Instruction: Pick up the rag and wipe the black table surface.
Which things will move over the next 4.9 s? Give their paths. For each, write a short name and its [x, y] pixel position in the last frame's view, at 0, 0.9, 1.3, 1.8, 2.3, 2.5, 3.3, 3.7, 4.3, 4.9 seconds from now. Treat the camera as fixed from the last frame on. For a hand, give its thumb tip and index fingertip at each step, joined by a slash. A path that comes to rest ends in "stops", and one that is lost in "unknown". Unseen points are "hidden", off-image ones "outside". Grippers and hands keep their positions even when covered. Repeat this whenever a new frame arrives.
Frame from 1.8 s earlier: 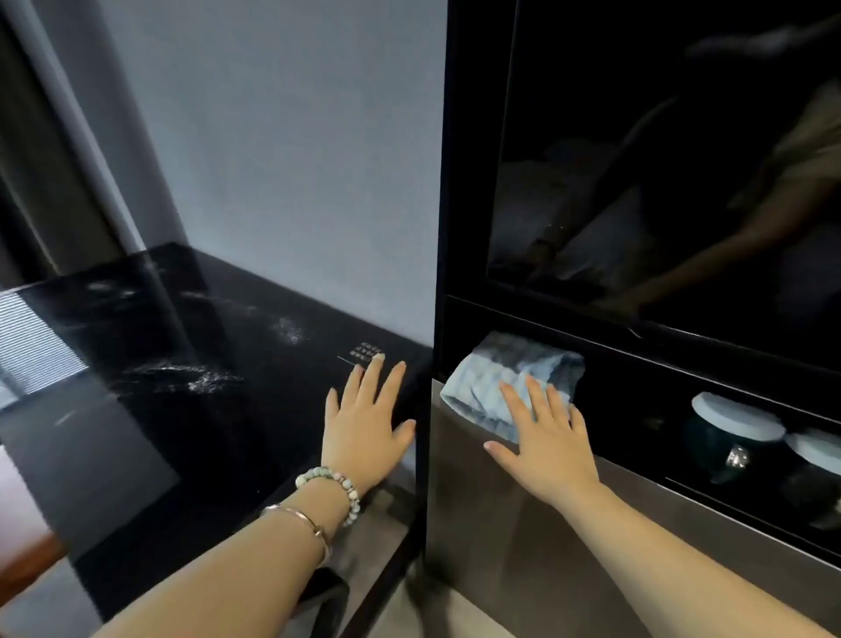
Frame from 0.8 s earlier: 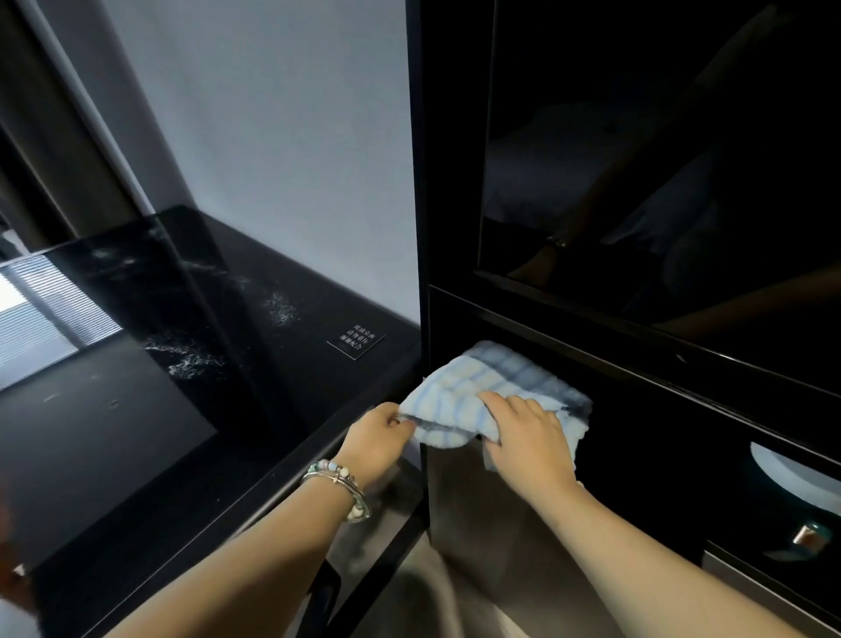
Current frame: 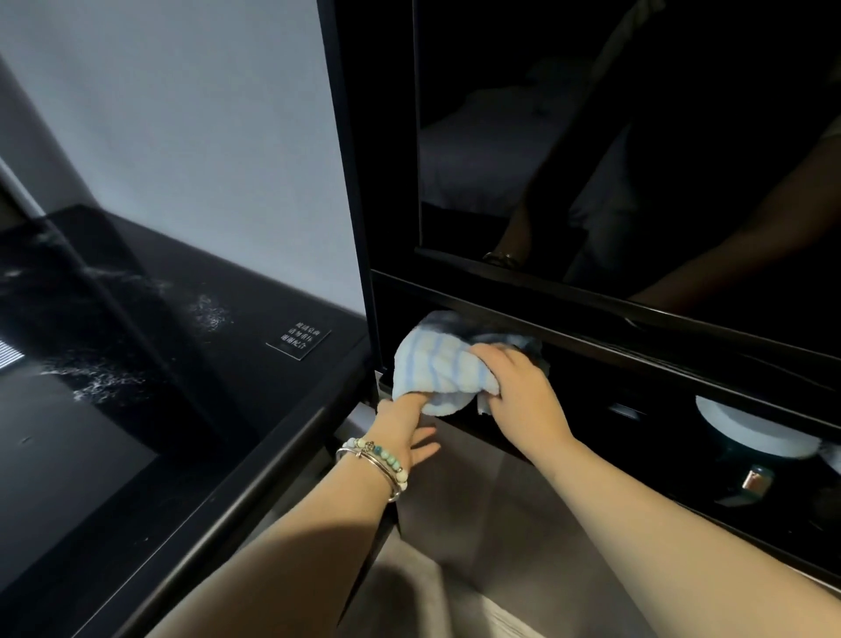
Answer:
light blue striped rag: [457, 364] [369, 348] [156, 394] [145, 436] [187, 486] [202, 475] [301, 383] [287, 387] [275, 394] [342, 343]
left hand: [433, 389]/[413, 392] [345, 357]/[355, 342] [147, 391]/[175, 374] [81, 455]/[82, 442] [133, 466]/[136, 451] [136, 458]/[132, 441] [207, 427]/[211, 388] [207, 428]/[210, 391] stops
right hand: [489, 389]/[469, 346] [423, 381]/[398, 328] [239, 411]/[215, 355] [162, 433]/[189, 409] [149, 538]/[140, 464] [182, 529]/[180, 483] [271, 388]/[282, 361] [261, 393]/[271, 376] [248, 404]/[261, 378] [318, 339]/[328, 311]

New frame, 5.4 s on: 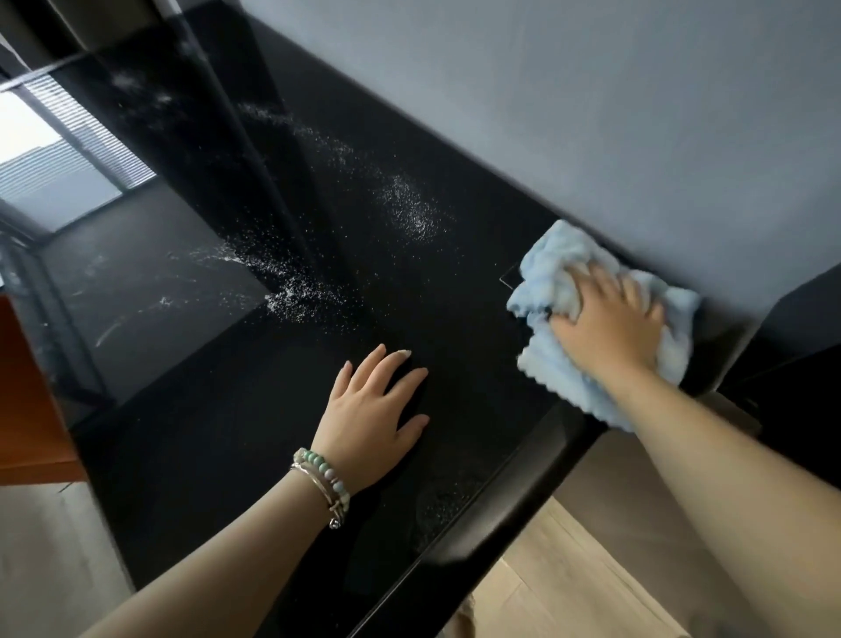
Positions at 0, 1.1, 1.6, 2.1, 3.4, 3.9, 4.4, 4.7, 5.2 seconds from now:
light blue striped rag: [601, 322] [397, 503] [278, 609] [281, 608] [537, 500] [475, 522] [572, 391] [629, 320] [588, 352]
left hand: [426, 408]/[426, 355] [205, 492]/[209, 433] [172, 540]/[186, 484] [162, 543]/[178, 482] [291, 530]/[308, 456] [329, 497]/[352, 434] [411, 417]/[411, 361] [405, 407]/[411, 359] [404, 417]/[403, 361]
right hand: [549, 302]/[559, 277] [360, 494]/[374, 444] [196, 623]/[213, 569] [215, 625]/[239, 558] [513, 456]/[554, 432] [427, 483]/[468, 430] [518, 362]/[545, 325] [592, 284]/[597, 274] [536, 317]/[552, 297]

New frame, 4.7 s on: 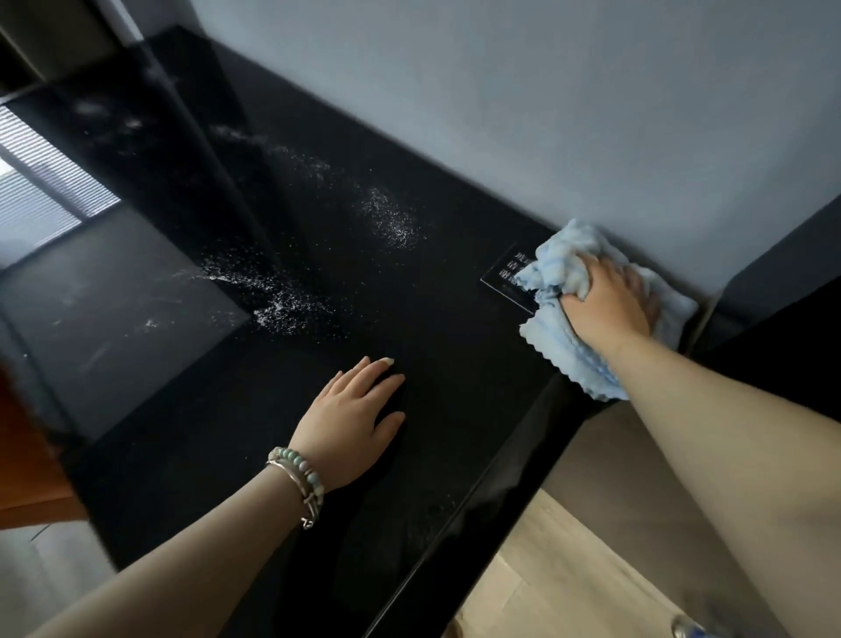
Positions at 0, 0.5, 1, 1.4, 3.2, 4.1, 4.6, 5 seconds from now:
light blue striped rag: [602, 306] [568, 338] [473, 413] [342, 527] [100, 524] [363, 466] [374, 452] [406, 425]
left hand: [402, 405]/[404, 359] [403, 414]/[396, 361] [241, 455]/[218, 391] [155, 507]/[126, 425] [37, 422]/[82, 399] [177, 410]/[200, 359] [191, 391]/[205, 369] [221, 319]/[246, 284]
right hand: [565, 275]/[569, 267] [518, 310]/[531, 290] [430, 380]/[442, 368] [300, 499]/[309, 463] [80, 484]/[98, 453] [335, 419]/[378, 383] [343, 410]/[388, 382] [398, 371]/[429, 372]

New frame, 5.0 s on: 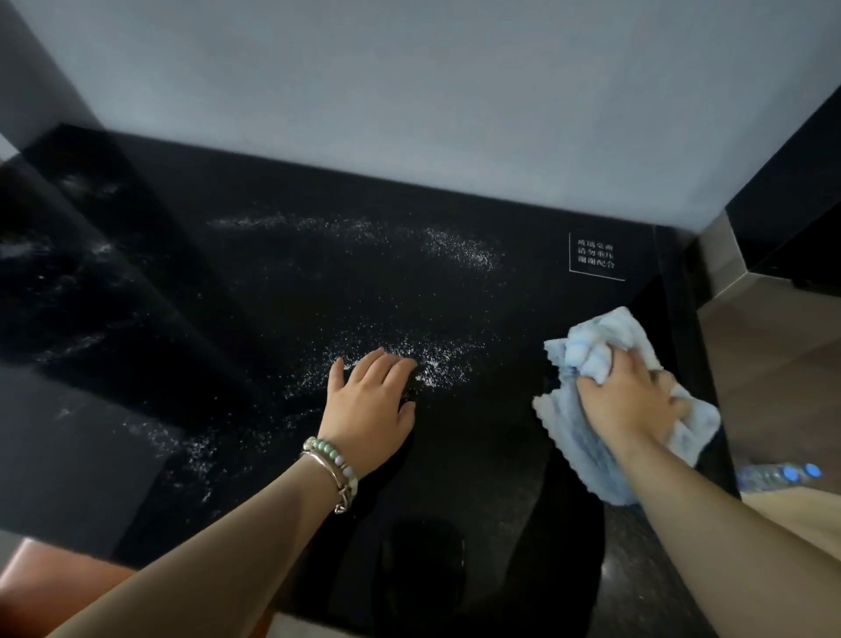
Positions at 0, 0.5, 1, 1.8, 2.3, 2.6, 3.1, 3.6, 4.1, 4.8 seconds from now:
light blue striped rag: [622, 401] [632, 372] [619, 321] [541, 297] [534, 281] [566, 237] [549, 244] [530, 272] [518, 254] [513, 225]
left hand: [412, 394]/[413, 352] [415, 321]/[417, 290] [430, 302]/[424, 275] [422, 294]/[427, 274] [418, 284]/[429, 270] [420, 287]/[430, 267] [418, 295]/[430, 268] [411, 269]/[405, 241] [410, 273]/[402, 251] [415, 272]/[407, 244]
right hand: [593, 362]/[602, 354] [595, 338]/[617, 318] [599, 283]/[610, 266] [494, 292]/[499, 281] [501, 265]/[496, 267] [571, 218]/[539, 226] [559, 225]/[523, 234] [504, 257]/[499, 238] [492, 232]/[485, 225] [479, 205]/[467, 207]

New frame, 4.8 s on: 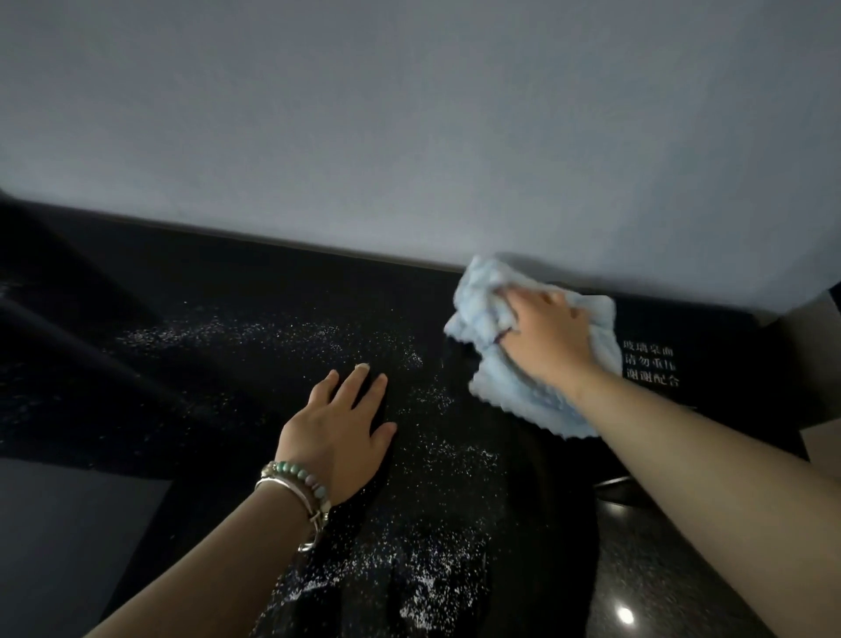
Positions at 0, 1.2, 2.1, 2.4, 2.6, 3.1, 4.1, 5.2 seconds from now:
light blue striped rag: [536, 346] [524, 427] [560, 345] [574, 491] [608, 471] [654, 548] [602, 614] [585, 557]
left hand: [397, 412]/[387, 361] [400, 417]/[384, 363] [398, 412]/[385, 362] [394, 429]/[389, 382] [384, 470]/[383, 418] [353, 566]/[349, 502] [345, 595]/[333, 523] [332, 594]/[310, 512]
right hand: [485, 316]/[468, 315] [492, 400]/[468, 381] [502, 330]/[513, 297] [517, 500]/[500, 464] [562, 436]/[562, 404] [583, 517]/[595, 467] [514, 632]/[532, 486] [520, 508]/[533, 519]

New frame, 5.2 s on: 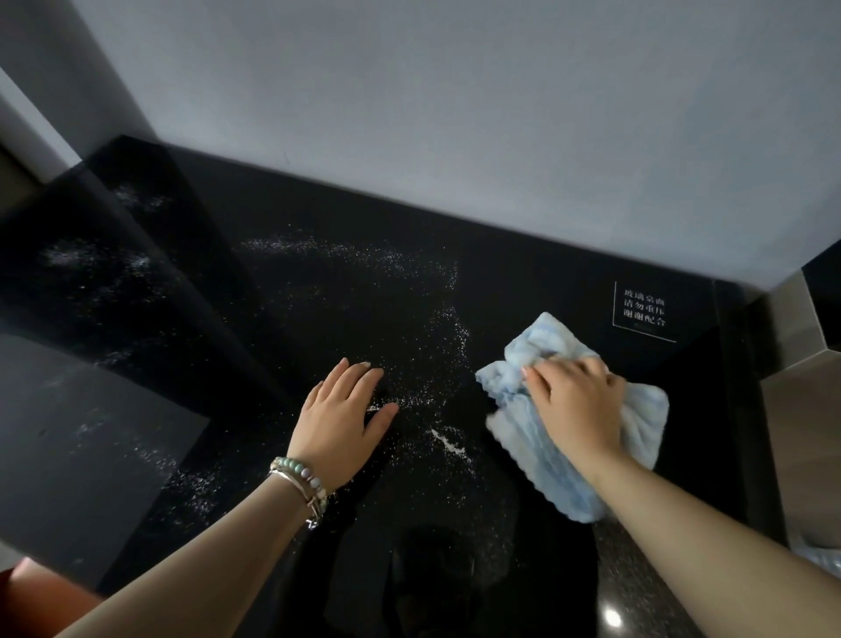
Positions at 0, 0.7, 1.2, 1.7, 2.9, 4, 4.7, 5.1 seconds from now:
light blue striped rag: [569, 410] [533, 450] [538, 406] [522, 395] [489, 323] [447, 331] [569, 340] [568, 336]
left hand: [393, 400]/[378, 358] [390, 385]/[376, 348] [365, 364]/[354, 330] [364, 353]/[353, 332] [343, 344]/[337, 333] [320, 302]/[308, 293] [368, 319]/[370, 291] [408, 313]/[415, 286]
right hand: [527, 371]/[535, 389] [499, 444]/[480, 406] [505, 378]/[495, 342] [492, 382]/[477, 349] [462, 305]/[450, 291] [407, 325]/[400, 308] [533, 319]/[542, 285] [535, 321]/[540, 301]

